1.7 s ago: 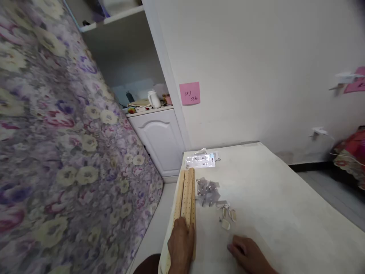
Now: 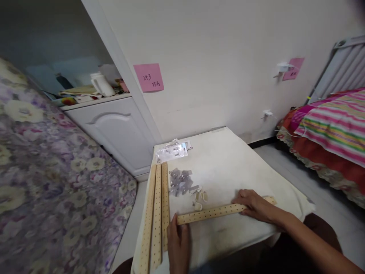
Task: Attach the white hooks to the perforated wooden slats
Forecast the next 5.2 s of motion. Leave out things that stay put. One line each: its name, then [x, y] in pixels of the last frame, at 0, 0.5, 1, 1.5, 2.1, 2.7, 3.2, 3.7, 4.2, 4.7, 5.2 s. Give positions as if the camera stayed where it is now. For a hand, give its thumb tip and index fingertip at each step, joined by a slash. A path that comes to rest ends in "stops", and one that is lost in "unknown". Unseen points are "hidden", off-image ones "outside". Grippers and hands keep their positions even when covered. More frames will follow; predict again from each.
white adhesive hook: [198, 205] [198, 205] [198, 205] [200, 206] [205, 201] [192, 216] [190, 224] [190, 226] [194, 229] [197, 228] [197, 234]
left hand: [184, 225]/[177, 215] [184, 227]/[180, 215] [183, 230]/[179, 215] [183, 229]/[178, 215] [182, 224]/[182, 210] [187, 220]/[194, 217] [191, 226]/[191, 220] [192, 228]/[192, 221] [196, 231]/[195, 228] [200, 233]/[198, 235] [196, 232]/[193, 225]
right hand: [241, 211]/[236, 210] [244, 206]/[234, 201] [224, 201]/[221, 203] [202, 208]/[203, 207] [202, 203]/[204, 203] [195, 217]/[197, 217] [199, 225]/[195, 229] [199, 227]/[194, 230] [198, 224]/[197, 216] [198, 229]/[200, 232] [196, 234]/[198, 236]

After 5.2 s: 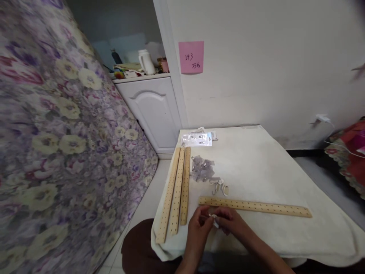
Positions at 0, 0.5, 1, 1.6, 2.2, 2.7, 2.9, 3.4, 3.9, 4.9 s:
perforated wooden slat: [253, 206] [253, 206] [253, 206] [253, 206] [252, 206] [252, 219] [248, 225] [242, 226] hidden hidden
white adhesive hook: [214, 219] [210, 214] [205, 205] [204, 199] [204, 199] [202, 197] [200, 191] [200, 194] stops
left hand: [214, 217]/[210, 209] [207, 213]/[204, 215] [204, 211]/[202, 209] [203, 213]/[200, 199] [202, 213]/[200, 200] [201, 213]/[196, 200] [201, 214]/[198, 204] [202, 214]/[202, 202] [201, 216]/[201, 200] [198, 216]/[201, 199]
right hand: [214, 218]/[214, 221] [211, 217]/[210, 212] [210, 206]/[204, 204] [208, 198]/[202, 198] [251, 214]/[246, 202] [251, 222]/[249, 218] [244, 226]/[245, 223] [240, 220]/[237, 212] [203, 197]/[199, 188] [201, 197]/[197, 192]

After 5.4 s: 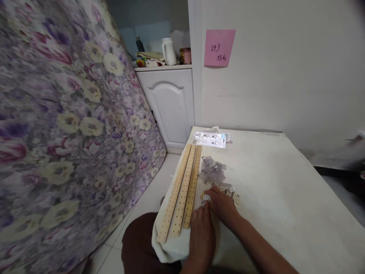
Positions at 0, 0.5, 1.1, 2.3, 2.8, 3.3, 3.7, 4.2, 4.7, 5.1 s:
left hand: [204, 220]/[208, 203] [204, 220]/[208, 203] [204, 220]/[208, 203] [204, 220]/[208, 202] [205, 220]/[208, 203] [205, 220]/[208, 201] [205, 219]/[208, 202] [204, 219]/[208, 202] [207, 220]/[209, 204] [210, 220]/[215, 215]
right hand: [209, 200]/[205, 194] [212, 197]/[205, 192] [212, 197]/[206, 192] [213, 195]/[207, 191] [212, 199]/[205, 193] [209, 200]/[203, 195] [208, 195]/[204, 194] [209, 195]/[207, 194] [219, 189]/[216, 190] [244, 198]/[239, 193]

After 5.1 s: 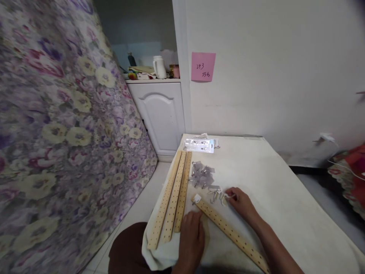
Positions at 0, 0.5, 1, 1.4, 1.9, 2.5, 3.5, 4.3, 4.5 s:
white adhesive hook: [226, 197] [226, 200] [233, 208] [222, 220] [222, 216] [218, 222] [216, 233] [211, 209] [211, 209]
left hand: [200, 222]/[204, 217] [200, 223]/[205, 218] [205, 223]/[209, 219] [215, 220]/[220, 217] [217, 226]/[223, 222] [215, 221]/[216, 223] [215, 225]/[213, 227] [203, 224]/[207, 223] [203, 225]/[207, 221]
right hand: [231, 199]/[227, 194] [227, 205]/[225, 197] [238, 208]/[228, 204] [226, 225]/[219, 215] [224, 221]/[218, 210] [222, 227]/[214, 214] [214, 227]/[218, 226] [214, 207]/[217, 209] [214, 208]/[215, 208]

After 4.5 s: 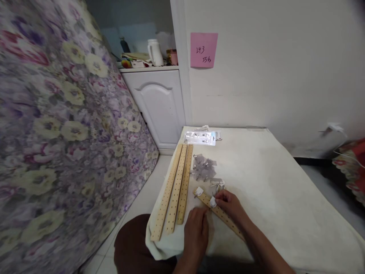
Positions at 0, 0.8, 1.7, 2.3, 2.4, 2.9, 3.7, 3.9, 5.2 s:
white adhesive hook: [221, 186] [221, 186] [221, 186] [221, 186] [221, 186] [221, 186] [221, 186] [221, 186] [233, 194]
left hand: [205, 217]/[209, 213] [208, 215]/[210, 211] [208, 214]/[212, 205] [208, 214]/[212, 205] [208, 214]/[212, 205] [208, 213]/[212, 205] [208, 213]/[212, 205] [207, 213]/[211, 205] [206, 211]/[206, 203]
right hand: [216, 201]/[217, 201] [217, 202]/[216, 201] [216, 202]/[217, 202] [217, 202]/[216, 202] [217, 201]/[216, 201] [215, 202]/[216, 201] [214, 202]/[216, 201] [214, 201]/[216, 200] [238, 197]/[238, 198]

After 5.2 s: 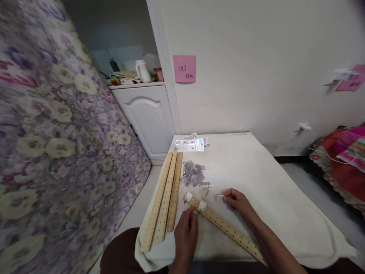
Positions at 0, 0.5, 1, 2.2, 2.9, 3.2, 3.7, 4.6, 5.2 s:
white adhesive hook: [220, 196] [225, 219] [223, 231] [230, 257] [222, 219] stops
left hand: [195, 215]/[195, 208] [223, 230]/[222, 220] [227, 235]/[221, 225] [230, 254]/[223, 239] [211, 233]/[213, 228] [212, 233]/[216, 227] [215, 233]/[218, 227] [215, 229]/[218, 227] [214, 231]/[217, 220]
right hand: [224, 198]/[225, 199] [231, 222]/[231, 221] [230, 239]/[229, 240] [228, 252]/[233, 253] [223, 217]/[227, 217] stops

